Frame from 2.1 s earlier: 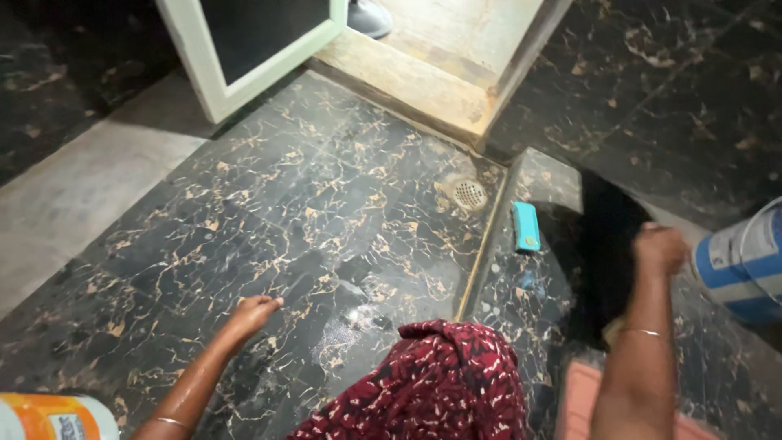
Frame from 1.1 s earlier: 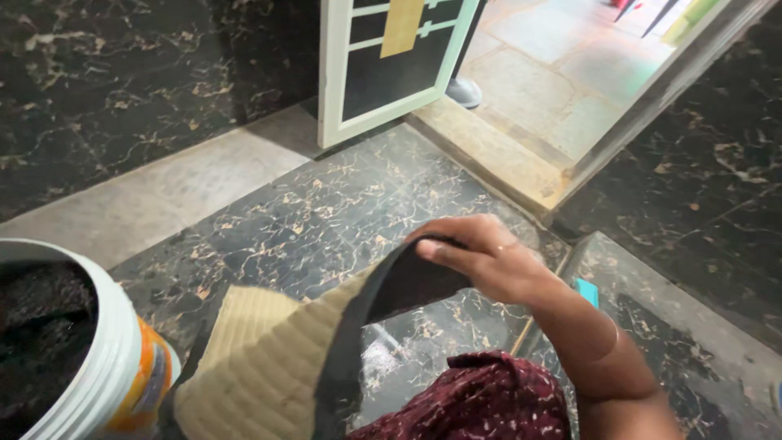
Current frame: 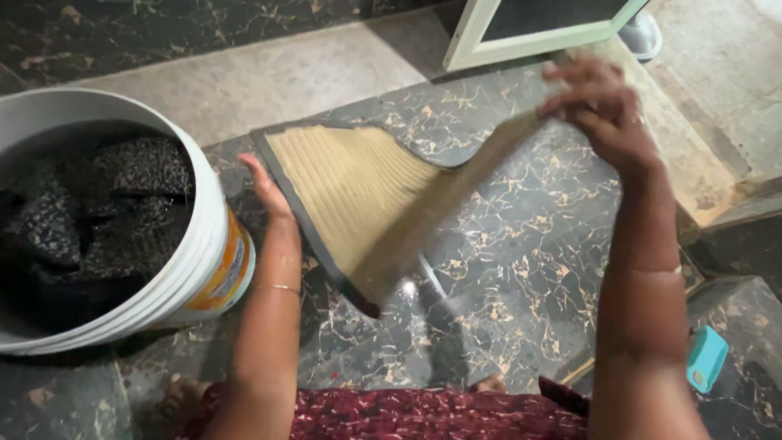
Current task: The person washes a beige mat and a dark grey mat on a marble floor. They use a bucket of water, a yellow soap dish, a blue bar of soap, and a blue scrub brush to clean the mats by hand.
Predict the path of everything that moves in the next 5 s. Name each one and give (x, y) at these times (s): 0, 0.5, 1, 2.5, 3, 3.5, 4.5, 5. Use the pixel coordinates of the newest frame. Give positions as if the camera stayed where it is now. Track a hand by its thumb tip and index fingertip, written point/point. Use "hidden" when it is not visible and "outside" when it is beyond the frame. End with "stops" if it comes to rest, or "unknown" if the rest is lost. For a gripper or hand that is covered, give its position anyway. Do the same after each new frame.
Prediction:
beige ribbed mat with black backing: (385, 208) (404, 242) stops
left hand: (256, 159)/(295, 141) (309, 292)/(306, 291) (358, 205)/(352, 225) (369, 149)/(358, 164) (84, 137)/(111, 130) unknown
right hand: (556, 117)/(546, 108) (493, 274)/(493, 265) (455, 247)/(467, 246) (375, 176)/(378, 186) (337, 232)/(331, 236) (355, 206)/(348, 211) (354, 224)/(347, 230) (372, 172)/(357, 189)

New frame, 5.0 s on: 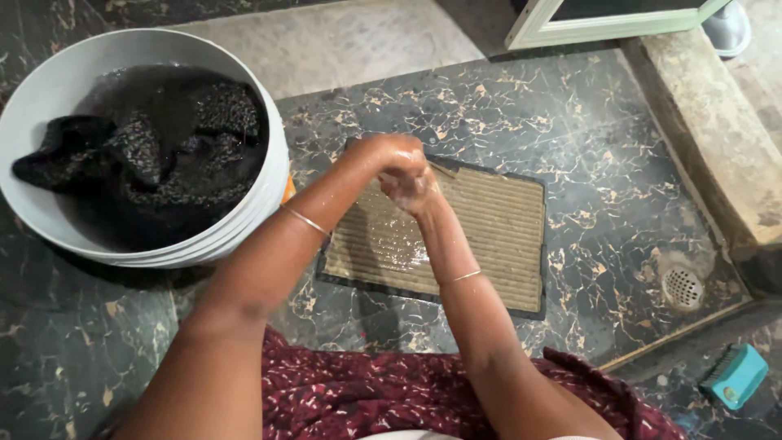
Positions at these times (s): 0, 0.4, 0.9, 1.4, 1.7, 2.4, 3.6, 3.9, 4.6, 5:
yellow slotted soap dish: hidden hidden hidden hidden hidden hidden (419, 179) (429, 201) (405, 194) (412, 205)
left hand: (416, 153)/(405, 155) outside/(246, 25) (152, 26)/(163, 35) (465, 173)/(448, 174) (493, 216)/(485, 204) (467, 305)/(461, 286) (444, 184)/(401, 156) (450, 213)/(413, 177) (380, 160)/(410, 170) (390, 170)/(419, 183)
right hand: (411, 145)/(394, 161) (412, 146)/(407, 147) (434, 130)/(422, 126) (448, 163)/(446, 161) (529, 216)/(523, 191) outside (452, 173)/(403, 170) (453, 200)/(411, 192) (498, 196)/(460, 199) (466, 191)/(457, 200)

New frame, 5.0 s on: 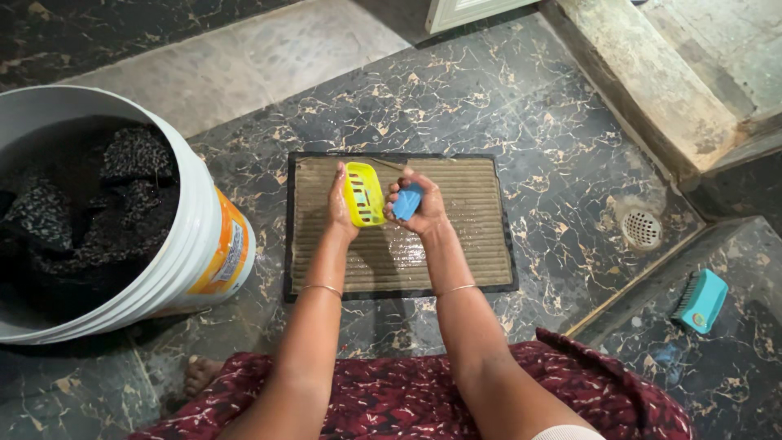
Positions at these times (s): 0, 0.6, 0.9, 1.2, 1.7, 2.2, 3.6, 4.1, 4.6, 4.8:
yellow slotted soap dish: (363, 194) (343, 218) (353, 275) (337, 331) (323, 342) (323, 342) (362, 236) (354, 233) (365, 221) (369, 218)
blue bar of soap: (407, 203) (422, 203) (424, 211) (392, 198) (352, 245) (381, 224) (397, 222) (396, 226) (396, 215) (373, 216)
left hand: (336, 165)/(367, 172) (325, 196)/(342, 203) (358, 263)/(360, 275) (343, 304)/(333, 303) (292, 247)/(282, 229) (300, 267)/(286, 222) (354, 238)/(352, 241) (344, 230)/(344, 238) (355, 219)/(356, 225) (353, 204)/(357, 211)
right hand: (412, 171)/(405, 182) (450, 175)/(416, 181) (437, 185)/(421, 199) (388, 200)/(386, 180) (352, 257)/(348, 249) (365, 237)/(372, 215) (386, 235)/(413, 210) (402, 232)/(410, 211) (406, 206)/(396, 203) (378, 204)/(370, 207)

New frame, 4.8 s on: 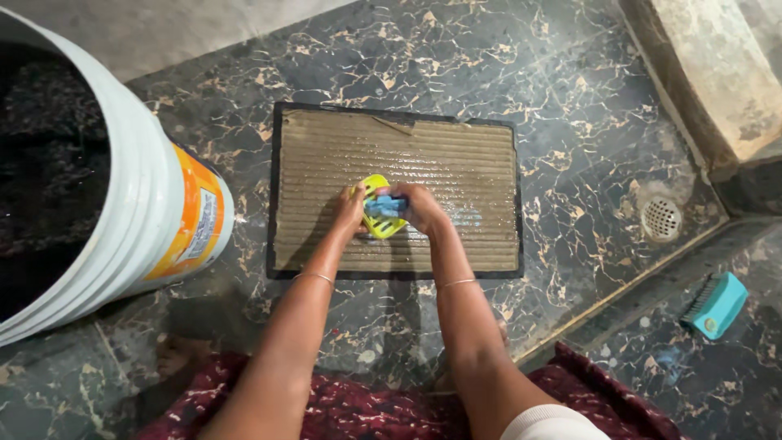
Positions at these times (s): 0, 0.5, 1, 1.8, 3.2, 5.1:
yellow slotted soap dish: (381, 207) (404, 187) (547, 242) (662, 352) (650, 349) (650, 349)
blue bar of soap: (386, 205) (402, 202) (553, 257) (658, 360) (646, 355) (646, 355)
left hand: (362, 184)/(364, 189) (377, 150)/(398, 163) (502, 206)/(510, 212) (485, 222)/(473, 235) (377, 112)/(367, 114) (290, 161)/(261, 161)
right hand: (392, 190)/(382, 192) (419, 136)/(432, 147) (584, 231)/(593, 232) (658, 348)/(665, 360) (370, 106)/(360, 110) (436, 187)/(458, 175)

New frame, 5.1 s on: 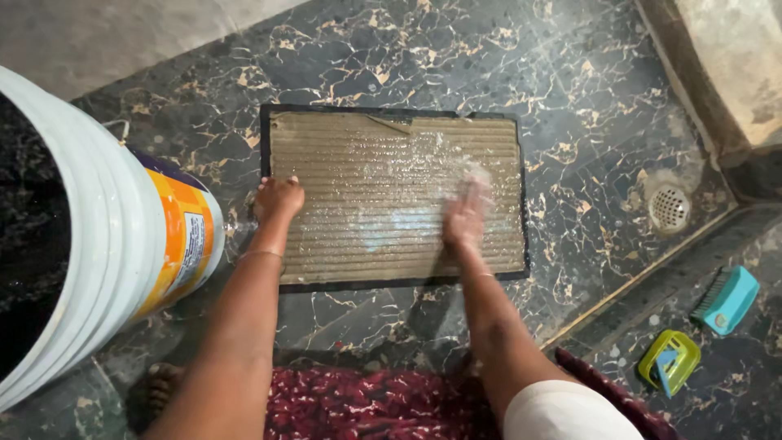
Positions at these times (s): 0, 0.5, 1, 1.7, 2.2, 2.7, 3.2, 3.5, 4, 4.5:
beige ribbed mat with black backing: (395, 198) (395, 198) (395, 198) (395, 198) (395, 198) (395, 198) (395, 198) (395, 198) (395, 198) (403, 228)
left hand: (294, 175)/(263, 175) (292, 178)/(285, 187) (304, 189)/(292, 180) (310, 187)/(265, 181) (311, 185)/(269, 185) (274, 200)/(249, 214) (297, 209)/(279, 216) (296, 244)/(271, 248) (295, 248)/(266, 239) (265, 229)/(251, 223)
right hand: (449, 197)/(471, 182) (322, 254)/(313, 225) (401, 234)/(413, 210) (407, 207)/(435, 195) (465, 211)/(491, 200) (514, 197)/(548, 210) (430, 204)/(462, 191) (303, 317)/(290, 281) (445, 173)/(475, 165) (379, 198)/(380, 169)

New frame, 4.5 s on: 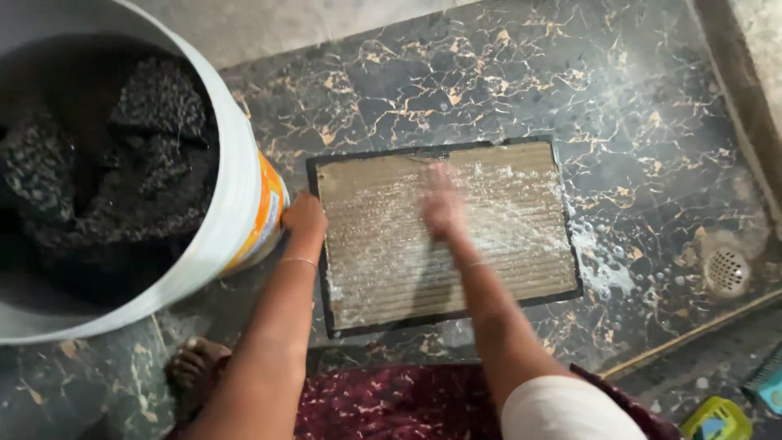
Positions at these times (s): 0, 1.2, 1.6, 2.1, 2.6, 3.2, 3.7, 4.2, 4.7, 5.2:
beige ribbed mat with black backing: (442, 233) (438, 228) (430, 229) (428, 178) stops
left hand: (313, 211)/(301, 203) (314, 212)/(296, 200) (330, 205)/(305, 204) (323, 108)/(304, 83) (365, 205)/(339, 174) (354, 237)/(343, 179) (345, 227)/(343, 181) (346, 256)/(354, 208) (359, 229)/(369, 208) (377, 235)/(389, 219)
right hand: (425, 200)/(430, 173) (345, 234)/(358, 207) (528, 224)/(559, 221) (455, 220)/(493, 214) (421, 228)/(434, 201) (373, 259)/(375, 228) (384, 223)/(396, 204) (519, 214)/(545, 212) (497, 195)/(520, 178) (506, 204)/(537, 200)

